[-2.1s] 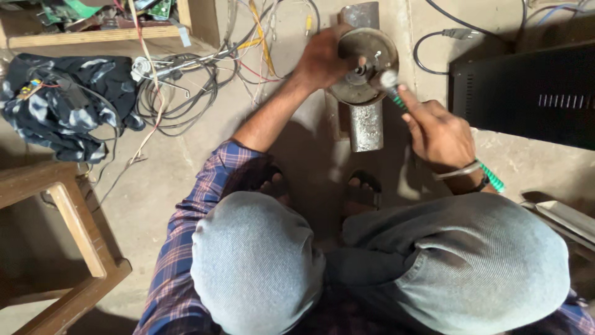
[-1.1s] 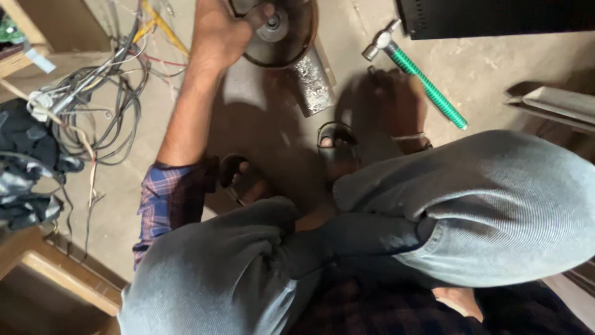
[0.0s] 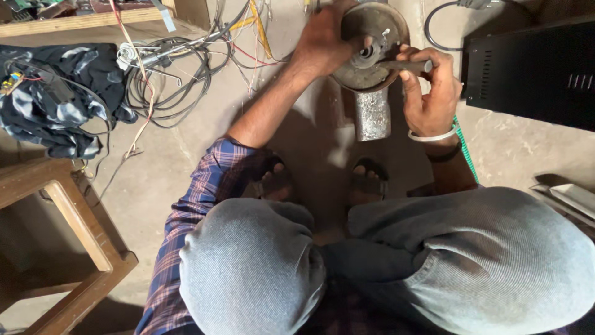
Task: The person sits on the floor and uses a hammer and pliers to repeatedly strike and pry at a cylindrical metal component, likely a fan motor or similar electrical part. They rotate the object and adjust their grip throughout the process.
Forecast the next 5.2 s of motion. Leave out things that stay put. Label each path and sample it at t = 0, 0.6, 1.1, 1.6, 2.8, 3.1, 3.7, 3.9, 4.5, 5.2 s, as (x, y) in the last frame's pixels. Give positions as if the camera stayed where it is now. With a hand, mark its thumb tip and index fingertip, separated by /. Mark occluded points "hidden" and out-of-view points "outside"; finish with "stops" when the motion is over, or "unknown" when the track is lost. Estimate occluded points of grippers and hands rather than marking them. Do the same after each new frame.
round metal motor housing: (370, 47) (369, 46) (370, 44) (372, 39) (366, 45) (366, 42) (368, 42) (384, 48) (392, 52) (351, 33)
steel punch: (405, 65) (407, 68) (405, 72) (411, 66) (399, 70) (398, 68) (444, 69) (430, 99) (418, 111) (429, 80)
left hand: (367, 41)/(357, 8) (366, 39)/(358, 10) (369, 38)/outside (355, 44)/outside (355, 55)/(363, 22) (357, 43)/(348, 3) (362, 46)/(342, 5) (375, 56)/(354, 8) (383, 57)/(360, 5) (345, 37)/(313, 1)
right hand: (403, 67)/(417, 53) (403, 69)/(418, 57) (403, 72)/(416, 63) (410, 70)/(423, 60) (396, 72)/(411, 60) (396, 71)/(410, 61) (448, 72)/(459, 59) (433, 77)/(428, 77) (410, 76)/(404, 74) (458, 51)/(441, 52)

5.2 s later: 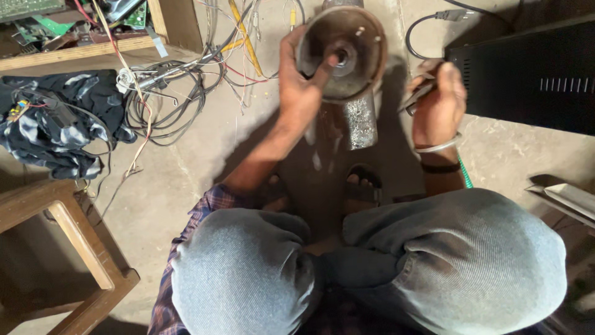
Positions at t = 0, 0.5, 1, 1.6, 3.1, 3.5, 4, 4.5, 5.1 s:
round metal motor housing: (342, 55) (348, 69) (348, 67) (344, 68) (346, 59) (348, 60) (343, 60) (350, 55) (350, 49)
hammer with green handle: (460, 163) (460, 163) (460, 163) (460, 163) (460, 163) (448, 144) (452, 125) (483, 106) (440, 109)
steel punch: (419, 95) (439, 82) (386, 81) (382, 85) (373, 82) (372, 88) (369, 87) (371, 78) (359, 78)
left hand: (336, 59)/(305, 28) (342, 71)/(315, 40) (342, 69)/(316, 39) (339, 71)/(309, 39) (366, 92)/(364, 76) (367, 92)/(361, 81) (362, 89)/(356, 80) (368, 85)/(362, 73) (368, 74)/(363, 66)
right hand: (445, 67)/(429, 69) (465, 74)/(448, 65) (386, 79)/(388, 69) (384, 83)/(388, 77) (369, 88)/(374, 77) (413, 123)/(442, 110) (428, 122)/(432, 112) (460, 113)/(471, 90) (432, 105)/(438, 85)

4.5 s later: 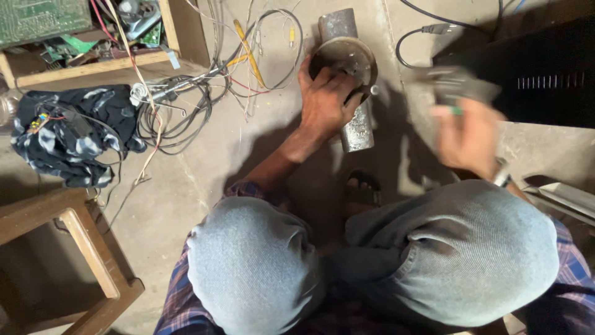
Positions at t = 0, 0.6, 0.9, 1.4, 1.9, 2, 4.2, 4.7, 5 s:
round metal motor housing: (344, 69) (344, 64) (344, 66) (349, 69) (366, 82) (367, 83) (351, 72) (343, 70) (342, 70)
hammer with green handle: (457, 104) (424, 113) (429, 125) (443, 144) stops
steel punch: (364, 89) (354, 89) (363, 86) (390, 78) (390, 134) (390, 136) (374, 110) (441, 82) (413, 86)
left hand: (362, 95)/(356, 85) (361, 86)/(356, 78) (364, 90)/(358, 80) (366, 104)/(332, 27) (381, 123)/(351, 39) (382, 125)/(352, 40) (339, 90)/(344, 44) (337, 83)/(341, 41) (340, 81)/(342, 41)
right hand: (443, 115)/(452, 95) (421, 111)/(425, 94) (413, 112)/(433, 96) (404, 66)/(409, 50) (386, 100)/(374, 95) (386, 101)/(373, 97) (382, 109)/(379, 105) (394, 110)/(412, 105) (399, 108)/(419, 107)

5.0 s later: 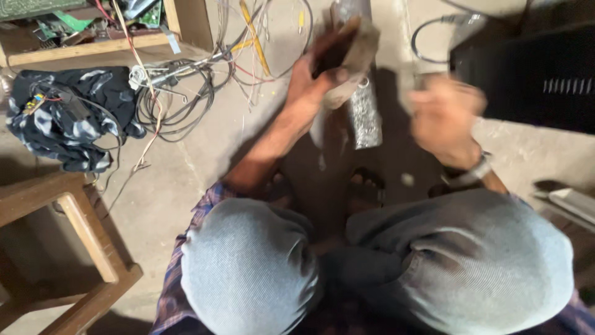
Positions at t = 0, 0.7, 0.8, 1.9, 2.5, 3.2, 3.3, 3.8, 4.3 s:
round metal motor housing: (348, 62) (350, 64) (349, 64) (335, 81) (351, 85) (352, 72) (355, 72) (358, 76) (357, 87)
steel punch: (423, 84) (402, 71) (391, 74) (359, 90) (385, 90) (380, 89) (386, 89) hidden hidden
left hand: (344, 74)/(350, 30) (339, 78)/(346, 36) (340, 80)/(347, 35) (338, 98)/(329, 39) (340, 96)/(357, 66) (351, 95)/(345, 32) (361, 104)/(348, 30) (368, 123)/(353, 29) (359, 135)/(353, 45)
right hand: (406, 107)/(427, 107) (380, 69)/(381, 72) (368, 75)/(372, 82) (345, 97)/(345, 86) (368, 93)/(367, 94) (367, 93)/(369, 82) (369, 96)/(368, 90) (372, 96)/(365, 74) (378, 105)/(369, 110)

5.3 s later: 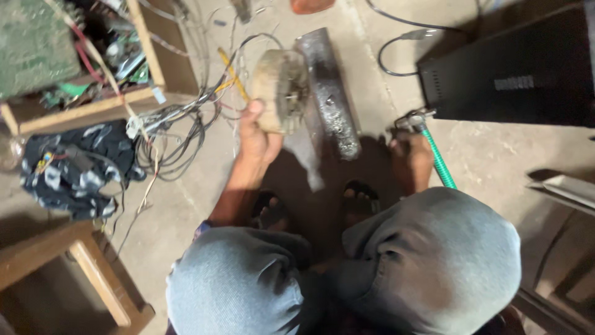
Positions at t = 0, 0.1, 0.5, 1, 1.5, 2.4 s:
round metal motor housing: (281, 91) (290, 95) (296, 88) (293, 108) (292, 111) (301, 121)
left hand: (257, 104)/(273, 71) (277, 108)/(289, 71) (313, 105)/(268, 58) (310, 113)/(258, 82) (306, 116)/(263, 86) (292, 119)/(295, 87)
right hand: (392, 141)/(399, 137) (387, 131)/(392, 123) (316, 104)/(318, 92) (308, 153)/(312, 113) (301, 140)/(311, 115) (315, 122)/(320, 113)

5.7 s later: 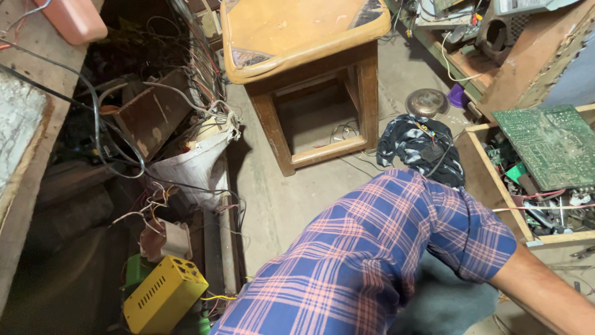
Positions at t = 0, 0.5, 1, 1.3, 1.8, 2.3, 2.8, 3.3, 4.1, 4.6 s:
right hand: (419, 228)/(404, 205) (413, 226)/(400, 208) (518, 278)/(522, 268) outside outside outside outside outside outside outside

